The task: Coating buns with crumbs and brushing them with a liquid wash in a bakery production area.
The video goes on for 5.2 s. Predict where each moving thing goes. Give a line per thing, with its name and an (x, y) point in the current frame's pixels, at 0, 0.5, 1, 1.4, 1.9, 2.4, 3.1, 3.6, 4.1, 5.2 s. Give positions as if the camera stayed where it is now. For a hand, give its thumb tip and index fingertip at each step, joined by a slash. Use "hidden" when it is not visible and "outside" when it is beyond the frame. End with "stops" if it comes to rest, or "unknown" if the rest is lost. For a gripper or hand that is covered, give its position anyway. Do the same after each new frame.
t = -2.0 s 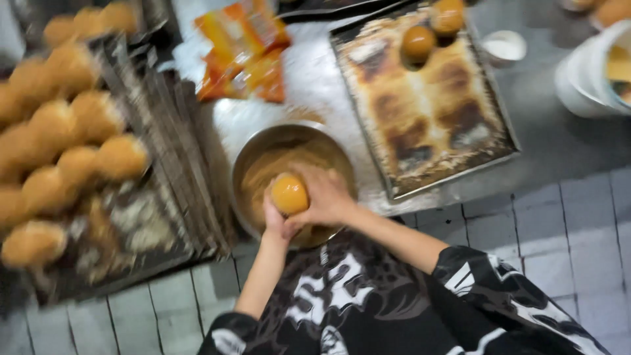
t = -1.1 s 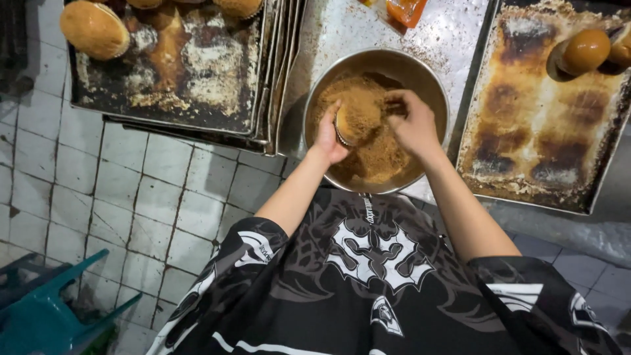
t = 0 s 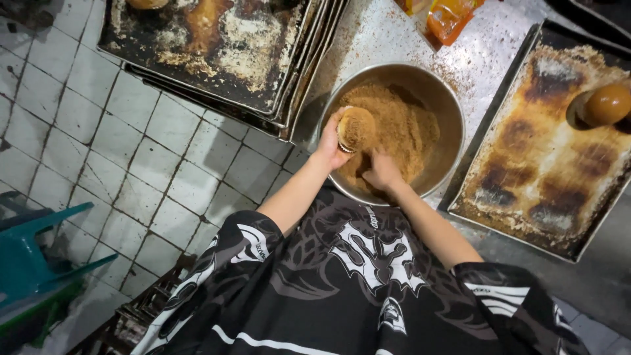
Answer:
round glazed bun in paper liner: (356, 129) (384, 138) (400, 141) (321, 73) (381, 120) (366, 105) outside stops
round glazed bun in paper liner: (606, 105) (606, 105) (606, 105) (606, 105) (606, 105) (606, 105) (606, 105) (606, 105) (605, 98) (351, 118)
left hand: (344, 109)/(359, 112) (377, 113)/(388, 127) (355, 111)/(371, 122) (324, 94)/(340, 108) (345, 111)/(358, 119) (336, 109)/(350, 115) (336, 112)/(357, 120) (386, 110)/(400, 118) (406, 124)/(412, 128) (344, 88)/(357, 100)
right hand: (366, 175)/(367, 153) (384, 147)/(414, 112) (395, 146)/(417, 127) (325, 59)/(323, 62) (373, 119)/(402, 102) (362, 108)/(391, 88) (220, 25)/outside (508, 114)/(516, 122) (581, 99)/outside (363, 153)/(363, 138)

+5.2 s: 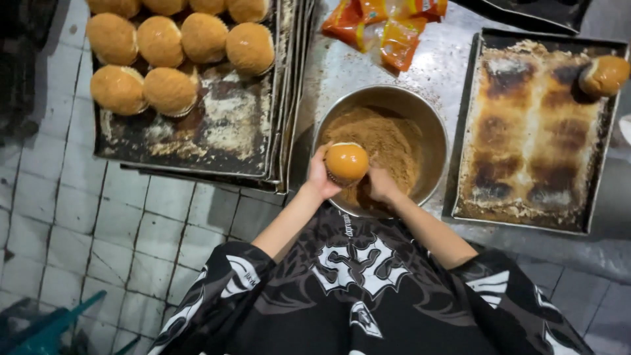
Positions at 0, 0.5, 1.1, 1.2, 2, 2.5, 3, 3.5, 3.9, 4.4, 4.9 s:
round glazed bun in paper liner: (346, 163) (358, 159) (352, 157) (352, 158) (360, 164) (363, 163) (400, 146) (374, 139) (219, 96) stops
left hand: (333, 139)/(347, 145) (346, 138)/(356, 145) (339, 139)/(353, 144) (340, 140)/(355, 145) (351, 148)/(351, 143) (351, 148)/(350, 142) (360, 137)/(369, 145) (345, 154)/(356, 158) (339, 160)/(347, 159) (386, 150)/(396, 153) (410, 161)/(405, 162)
right hand: (363, 186)/(359, 171) (392, 156)/(386, 137) (379, 173)/(385, 143) (383, 168)/(388, 143) (379, 173)/(381, 151) (379, 177)/(380, 149) (389, 163)/(412, 130) (369, 144)/(387, 116) (233, 122)/(215, 80) (525, 80)/(549, 84) (573, 84)/(627, 77)

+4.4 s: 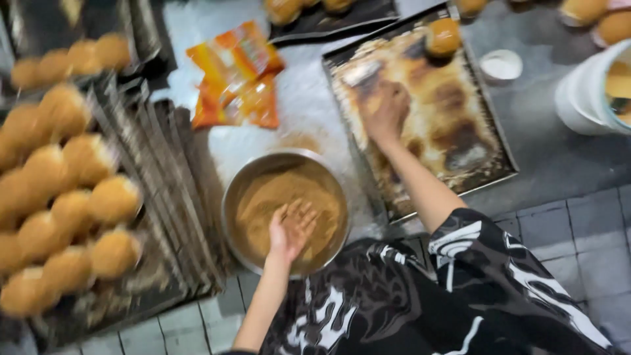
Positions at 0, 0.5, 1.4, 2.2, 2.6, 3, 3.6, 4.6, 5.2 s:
oval glazed bun in paper liner: (443, 37) (438, 40) (270, 234) (272, 220) (265, 222) (264, 226) (274, 226) (286, 214) (159, 240)
left hand: (286, 207)/(300, 202) (306, 208)/(311, 205) (241, 229)/(266, 222) (242, 217)/(264, 211) (235, 219)/(258, 210) (238, 225)/(256, 215) (250, 225)/(261, 218) (261, 226)/(286, 218) (128, 267)/(138, 251)
right hand: (359, 93)/(381, 85) (422, 57)/(458, 30) (272, 211)/(274, 192) (281, 226)/(279, 198) (293, 238)/(293, 218) (305, 253)/(298, 229) (290, 234)/(278, 211) (288, 236)/(275, 206) (160, 269)/(132, 242)

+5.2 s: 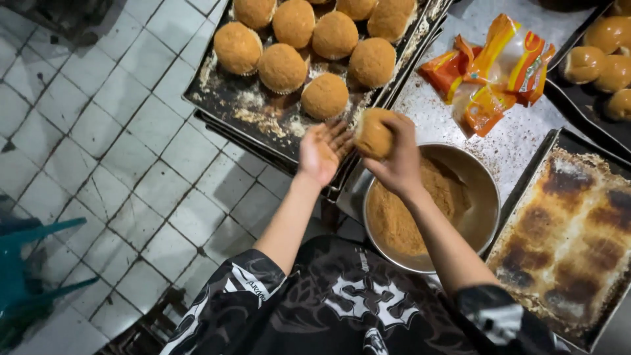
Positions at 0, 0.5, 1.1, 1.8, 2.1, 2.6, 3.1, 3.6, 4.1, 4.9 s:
oval glazed bun in paper liner: (376, 133) (356, 104) hidden hidden hidden hidden hidden hidden hidden hidden
left hand: (322, 123)/(336, 119) (338, 146)/(334, 135) outside/(520, 348) outside outside outside outside outside outside outside
right hand: (361, 154)/(382, 118) (343, 142)/(369, 106) outside outside outside outside outside outside outside outside

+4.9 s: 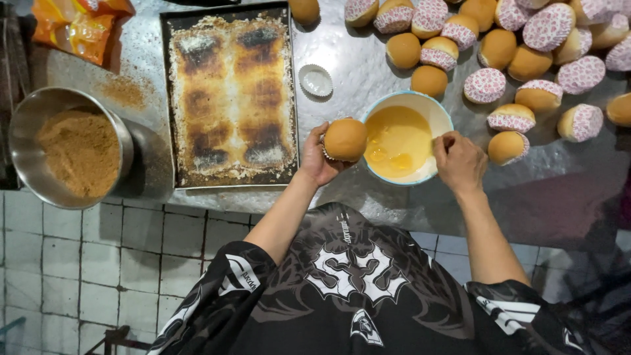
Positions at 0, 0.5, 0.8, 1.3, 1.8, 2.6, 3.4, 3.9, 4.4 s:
golden bun in pink patterned liner: (344, 140) (365, 137) (375, 135) (379, 134) (379, 135) (366, 127) (356, 134) (345, 126) (320, 118)
pastry brush with red-tipped wooden handle: (446, 145) (439, 138) (446, 136) (415, 149) (433, 126) (396, 157) (420, 136) (371, 159) (324, 136)
left hand: (326, 123)/(348, 123) (352, 117)/(366, 120) (367, 112)/(382, 115) (374, 112)/(380, 111) (377, 117)/(382, 106) (352, 109)/(373, 117) (342, 115)/(368, 115) (330, 104)/(350, 106) (297, 103)/(316, 105)
right hand: (442, 136)/(447, 146) (469, 125)/(453, 130) (475, 122)/(461, 126) (417, 142)/(416, 144) (441, 110)/(433, 121) (394, 158)/(395, 155) (435, 128)/(428, 138) (364, 160)/(366, 166) (304, 142)/(308, 133)

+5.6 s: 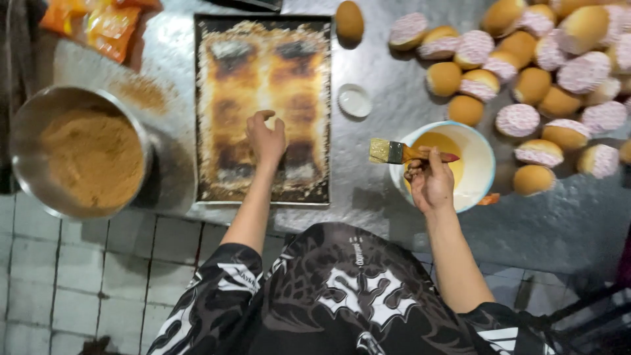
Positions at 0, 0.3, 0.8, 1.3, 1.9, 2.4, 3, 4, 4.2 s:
golden bun in pink patterned liner: (268, 122) (264, 147) stops
golden bun in pink patterned liner: (444, 79) (444, 79) (444, 79) (443, 84) (403, 157) (402, 170) (392, 172) (385, 164) (380, 158)
pastry brush with red-tipped wooden handle: (414, 154) (479, 166) (519, 172) (508, 164) (502, 170) (424, 220) (421, 212) (474, 167) (432, 198)
left hand: (279, 122)/(272, 115) (383, 109)/(378, 101) (433, 81)/(403, 80) (443, 81)/(415, 76) (395, 143)/(390, 128) (382, 156)/(389, 137) (374, 166)/(378, 140) (354, 148)/(376, 145) (349, 147)/(371, 142)
right hand: (436, 148)/(422, 147) (502, 164)/(487, 161) (543, 168)/(526, 167) (528, 160)/(514, 160) (539, 167)/(516, 164) (415, 233)/(418, 221) (414, 220)/(412, 211) (478, 165)/(472, 168) (427, 212)/(424, 199)

